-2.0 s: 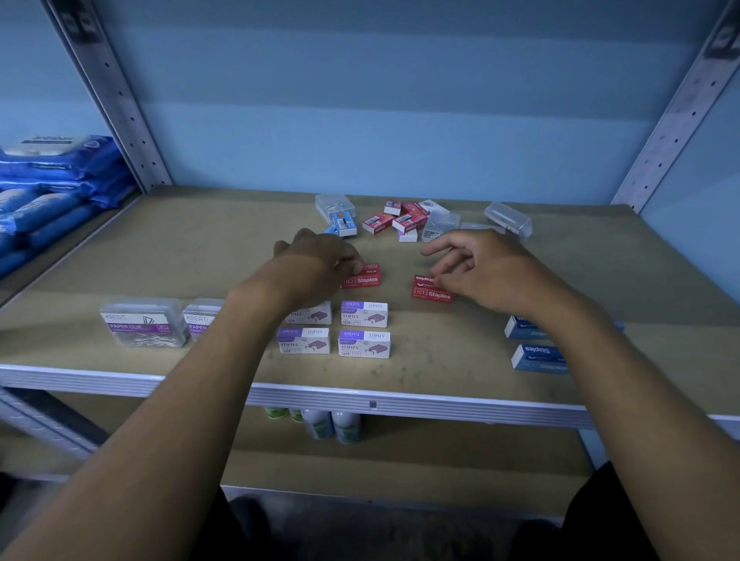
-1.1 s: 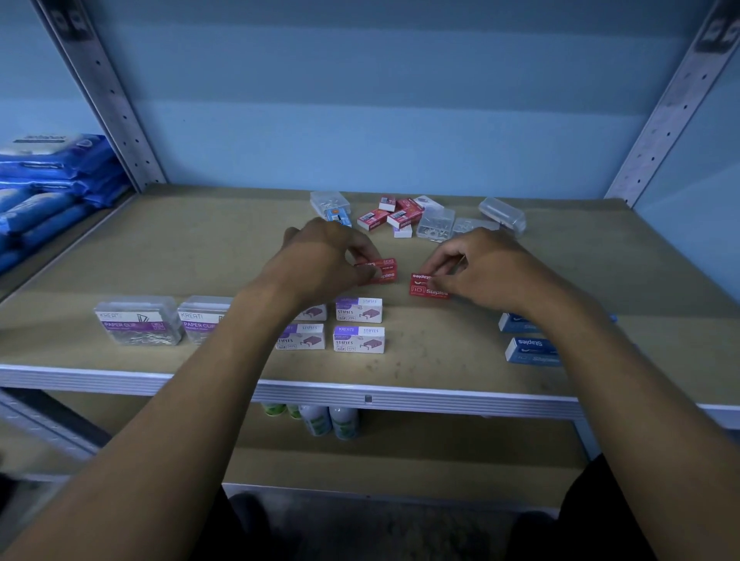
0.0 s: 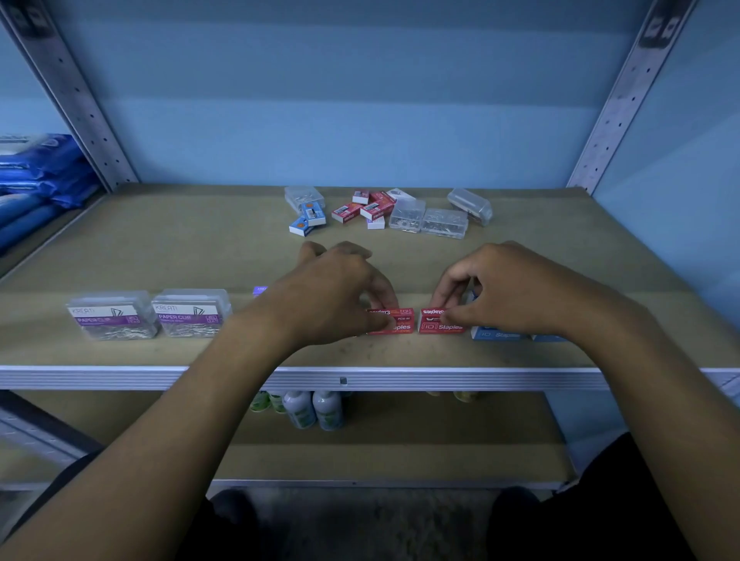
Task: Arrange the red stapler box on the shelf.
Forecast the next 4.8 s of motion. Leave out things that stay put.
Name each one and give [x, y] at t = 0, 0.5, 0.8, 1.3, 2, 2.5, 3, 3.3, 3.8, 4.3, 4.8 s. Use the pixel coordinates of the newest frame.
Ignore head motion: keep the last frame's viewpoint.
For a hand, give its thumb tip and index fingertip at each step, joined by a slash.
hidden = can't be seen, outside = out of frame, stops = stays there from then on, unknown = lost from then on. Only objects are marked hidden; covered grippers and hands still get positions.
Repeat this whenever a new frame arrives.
red staples box: [346, 212] [346, 212] [346, 212] [346, 212] [346, 212] [346, 212] [346, 212] [346, 212] [341, 232] [338, 250] [337, 251]
red staples box: [377, 209] [377, 209] [377, 209] [377, 209] [377, 209] [377, 209] [377, 209] [370, 208] [371, 227] [374, 241] [382, 251]
left hand: [392, 314]/[396, 303] [395, 318]/[398, 304] [335, 273]/[332, 262] [292, 297]/[288, 274] [299, 274]/[296, 255] [320, 264]/[317, 245] [364, 251]/[349, 210] [367, 243]/[351, 201] [361, 247]/[342, 234] [344, 265]/[324, 251] [340, 246]/[330, 241]
right hand: [449, 311]/[433, 311] [444, 311]/[431, 311] [428, 285]/[423, 284] [339, 297]/[340, 274] [355, 276]/[351, 275] [380, 270]/[368, 266] [373, 237]/[371, 205] [371, 237]/[361, 202] [387, 232]/[362, 219] [400, 238]/[365, 234] [381, 252]/[374, 247]

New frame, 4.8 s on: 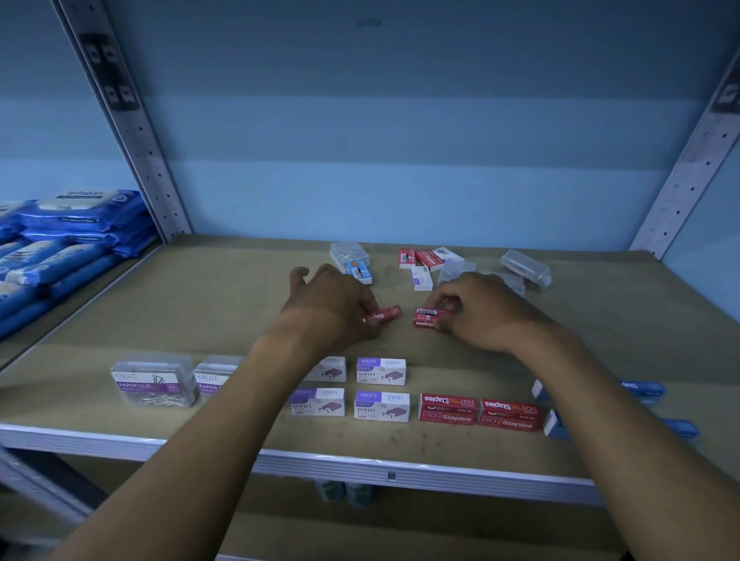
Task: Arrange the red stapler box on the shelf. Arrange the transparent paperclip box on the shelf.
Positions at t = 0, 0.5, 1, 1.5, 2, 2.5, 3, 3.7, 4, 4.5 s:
red staples box: [384, 315] [384, 323] [383, 322] [388, 322] [377, 328] [405, 328] [448, 371] [446, 376] stops
red staples box: [432, 317] [439, 319] [440, 318] [467, 318] [462, 335] [476, 340] [498, 369] [498, 379] stops
left hand: [389, 312]/[377, 305] [387, 313]/[381, 307] [399, 317]/[389, 309] [395, 312]/[384, 289] [385, 321]/[374, 304] [418, 318]/[408, 310] [469, 369]/[460, 350] [469, 369]/[458, 350] [467, 340]/[452, 337] [491, 315]/[466, 276]
right hand: [432, 318]/[424, 312] [449, 298]/[429, 307] [446, 321]/[438, 307] [460, 317]/[440, 273] [451, 320]/[445, 303] [481, 338]/[474, 332] [504, 369]/[496, 363] [497, 364]/[499, 361] [519, 333]/[514, 329] [525, 294]/[535, 258]

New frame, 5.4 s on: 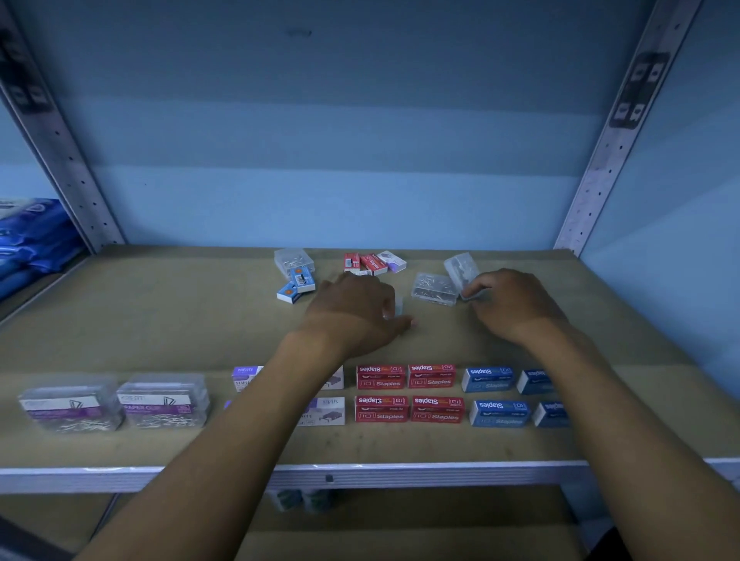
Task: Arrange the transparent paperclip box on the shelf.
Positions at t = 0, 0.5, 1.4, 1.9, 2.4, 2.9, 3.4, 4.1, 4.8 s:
clear paperclip box: [391, 303] [387, 313] [368, 308] [367, 306] [373, 305] [376, 305] [354, 317] [188, 308] [111, 349]
clear paperclip box: [464, 274] [464, 278] [462, 299] [453, 322] [454, 321] [455, 320] [454, 321] [311, 316] [192, 353]
left hand: [415, 314]/[389, 316] [410, 333]/[390, 303] [346, 294]/[382, 283] [374, 289]/[380, 281] [384, 318]/[369, 302] [385, 303]/[381, 278] [355, 319]/[357, 296] [182, 311]/[191, 282] [97, 351]/[114, 318]
right hand: [476, 302]/[462, 297] [462, 295]/[459, 254] [451, 291]/[446, 266] [447, 323]/[438, 278] [453, 331]/[440, 298] [452, 331]/[437, 302] [453, 327]/[445, 300] [319, 315]/[320, 289] [210, 345]/[202, 321]

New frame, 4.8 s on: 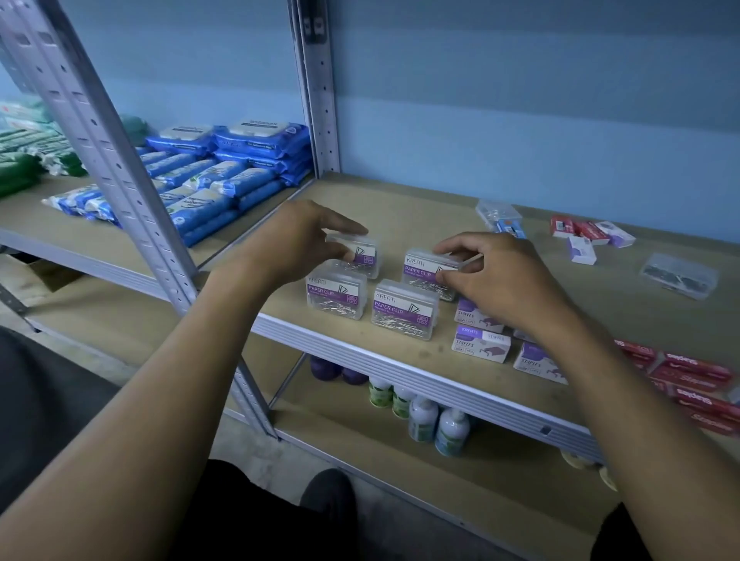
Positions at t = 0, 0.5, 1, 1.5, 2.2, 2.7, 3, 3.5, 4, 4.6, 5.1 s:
blue staples box: [495, 241] [495, 241] [495, 241] [495, 241] [497, 239] [500, 239] [502, 240] [511, 246] [555, 282] [546, 291] [563, 283]
blue staples box: [511, 230] [511, 230] [511, 230] [511, 230] [511, 230] [511, 233] [517, 238] [544, 255] [625, 300] [652, 318] [665, 316]
left hand: [351, 253]/[364, 229] [352, 264]/[367, 238] [439, 239]/[438, 225] [506, 251]/[488, 232] [515, 248]/[478, 232] [499, 235]/[478, 222] [509, 244]/[479, 225] [517, 246]/[484, 238] [545, 274]/[511, 288] [580, 265]/[549, 278] [579, 272]/[574, 269]
right hand: [439, 273]/[434, 248] [432, 277]/[431, 251] [512, 262]/[504, 254] [592, 284]/[582, 271] [522, 256]/[522, 216] [511, 250]/[509, 226] [514, 258]/[516, 236] [545, 266]/[547, 251] [652, 284]/[643, 304] [691, 303]/[667, 298] [678, 316]/[673, 303]

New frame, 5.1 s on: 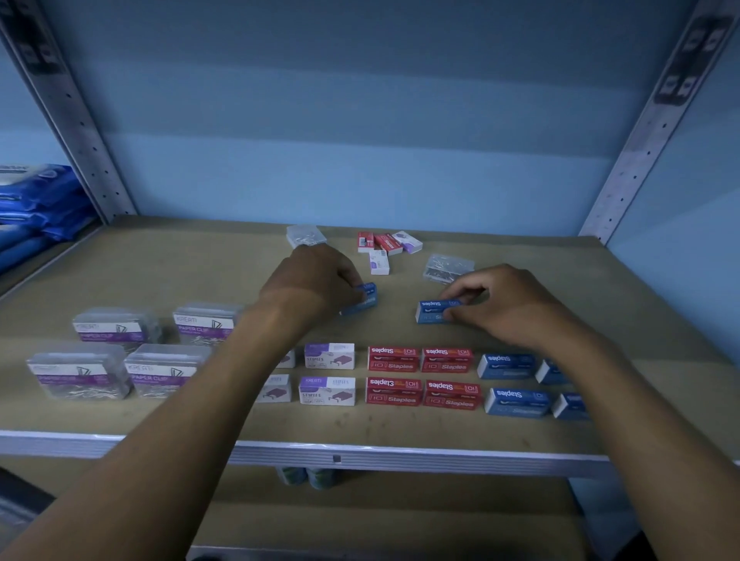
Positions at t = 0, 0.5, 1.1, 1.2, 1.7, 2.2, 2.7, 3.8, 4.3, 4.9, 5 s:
clear paperclip box: [305, 237] [305, 237] [305, 237] [305, 237] [305, 237] [305, 237] hidden [339, 281] [351, 298] stops
clear paperclip box: [449, 268] [449, 268] [449, 268] [449, 268] [449, 268] [449, 268] [445, 265] [433, 274] [433, 299] stops
blue staples box: [360, 298] [459, 311] [508, 339] [508, 339] [504, 342] stops
blue staples box: [438, 311] [532, 326] [557, 342] [555, 343] [554, 343] stops
left hand: [363, 288]/[361, 285] [464, 305]/[461, 301] [511, 336]/[505, 329] [511, 336]/[505, 329] [504, 324]/[495, 326] [410, 298]/[397, 274] [363, 283]/[333, 234] [354, 283]/[345, 260] [344, 276]/[361, 271] [370, 294]/[350, 262] [372, 299]/[352, 265]
right hand: [442, 311]/[439, 299] [535, 330]/[534, 316] [559, 350]/[561, 335] [557, 350]/[557, 336] [559, 329]/[557, 320] [511, 293]/[507, 289] [428, 286]/[428, 246] [423, 279]/[421, 273] [422, 282]/[411, 281] [444, 274]/[432, 257] [437, 286]/[428, 265]

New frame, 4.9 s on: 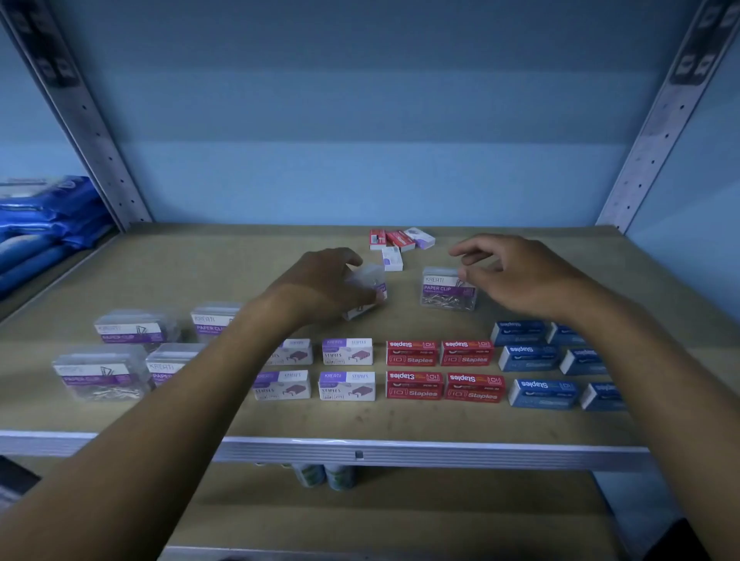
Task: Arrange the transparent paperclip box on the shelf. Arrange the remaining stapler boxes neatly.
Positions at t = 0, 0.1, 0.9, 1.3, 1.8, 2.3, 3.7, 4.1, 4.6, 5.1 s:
clear paperclip box: [364, 290] [366, 291] [385, 285] [370, 297] [361, 295] [239, 259] [178, 282] stops
clear paperclip box: [449, 289] [448, 289] [450, 290] [451, 291] [443, 290] [342, 282] [245, 281] stops
left hand: [384, 290]/[363, 259] [386, 294]/[365, 262] [387, 270]/[379, 240] [367, 290]/[363, 262] [361, 293]/[363, 271] [239, 252]/[251, 232] [175, 282]/[187, 252] [260, 253]/[267, 232] [373, 240]/[368, 215] [406, 277]/[399, 260]
right hand: [458, 266]/[445, 250] [452, 279]/[441, 258] [456, 289]/[441, 266] [459, 291]/[440, 266] [450, 285]/[439, 264] [357, 275]/[346, 256] [266, 272]/[253, 262] [326, 263]/[312, 259] [447, 234]/[433, 225] [449, 255]/[436, 231]

